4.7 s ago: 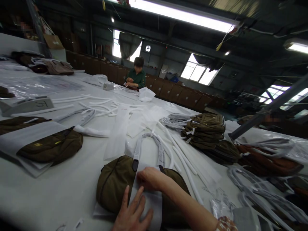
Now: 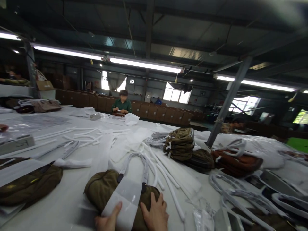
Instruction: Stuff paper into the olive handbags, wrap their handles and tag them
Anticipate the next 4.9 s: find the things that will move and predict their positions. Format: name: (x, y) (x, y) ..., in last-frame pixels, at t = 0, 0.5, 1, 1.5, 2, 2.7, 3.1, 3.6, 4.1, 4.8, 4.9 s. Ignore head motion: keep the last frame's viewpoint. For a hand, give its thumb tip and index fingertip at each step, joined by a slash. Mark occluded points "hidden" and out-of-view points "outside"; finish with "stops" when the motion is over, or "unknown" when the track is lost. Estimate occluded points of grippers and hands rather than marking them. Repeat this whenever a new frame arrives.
olive handbag with white wrap band: (124, 198) (134, 138) (114, 222) outside outside (115, 230) (114, 223) (112, 220) (109, 217) (103, 214) (103, 214)
hang tag with string: hidden hidden hidden (164, 215) (140, 228) outside (114, 205) (112, 197) (109, 195) (106, 188) (107, 187)
left hand: (121, 200)/(111, 195) (123, 161)/(118, 146) outside outside/(136, 230) outside/(120, 221) (106, 214)/(105, 227) (114, 190)/(108, 193) (118, 177)/(118, 180) (105, 199)/(109, 191) (103, 188)/(109, 176) (104, 190)/(109, 176)
right hand: (145, 202)/(152, 192) outside/(168, 227) outside (166, 217)/(164, 223) (140, 227)/outside outside (113, 205)/(112, 213) (112, 197)/(110, 202) (111, 195)/(109, 200) (106, 186)/(105, 193) (107, 186)/(106, 193)

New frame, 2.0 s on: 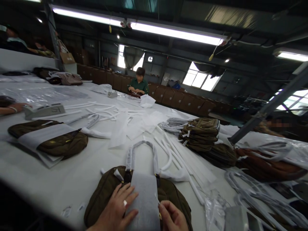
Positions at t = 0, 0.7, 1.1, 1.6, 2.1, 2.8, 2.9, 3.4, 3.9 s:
olive handbag with white wrap band: (139, 202) (137, 200) (133, 190) (131, 186) (129, 184) (125, 182) stops
hang tag with string: (159, 204) (133, 199) (134, 177) (132, 170) (129, 167) (127, 161) (128, 161) (127, 161) (126, 163)
left hand: (134, 210)/(140, 192) (129, 185)/(128, 194) (133, 164)/(128, 165) (137, 154)/(137, 156) (126, 169)/(128, 164) (124, 161)/(129, 152) (125, 162)/(129, 151) (126, 160)/(127, 160) (124, 164)/(127, 167)
right hand: (160, 204)/(159, 211) (135, 203)/(133, 206) (134, 177)/(132, 182) (132, 170)/(130, 173) (131, 167)/(129, 171) (127, 160)/(126, 165) (128, 160)/(126, 165) (127, 160)/(127, 166) (127, 162)/(127, 168)

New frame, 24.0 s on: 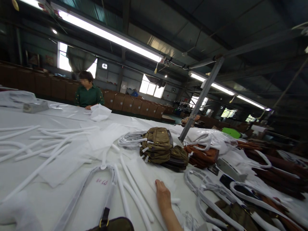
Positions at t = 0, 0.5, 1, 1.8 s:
olive handbag with dark base: (112, 225) (112, 225) (112, 225) outside
white stuffing paper sheet: (152, 183) (154, 186) outside outside
right hand: (159, 186)/(155, 185) (154, 183)/(155, 182) (155, 223)/(149, 216) outside

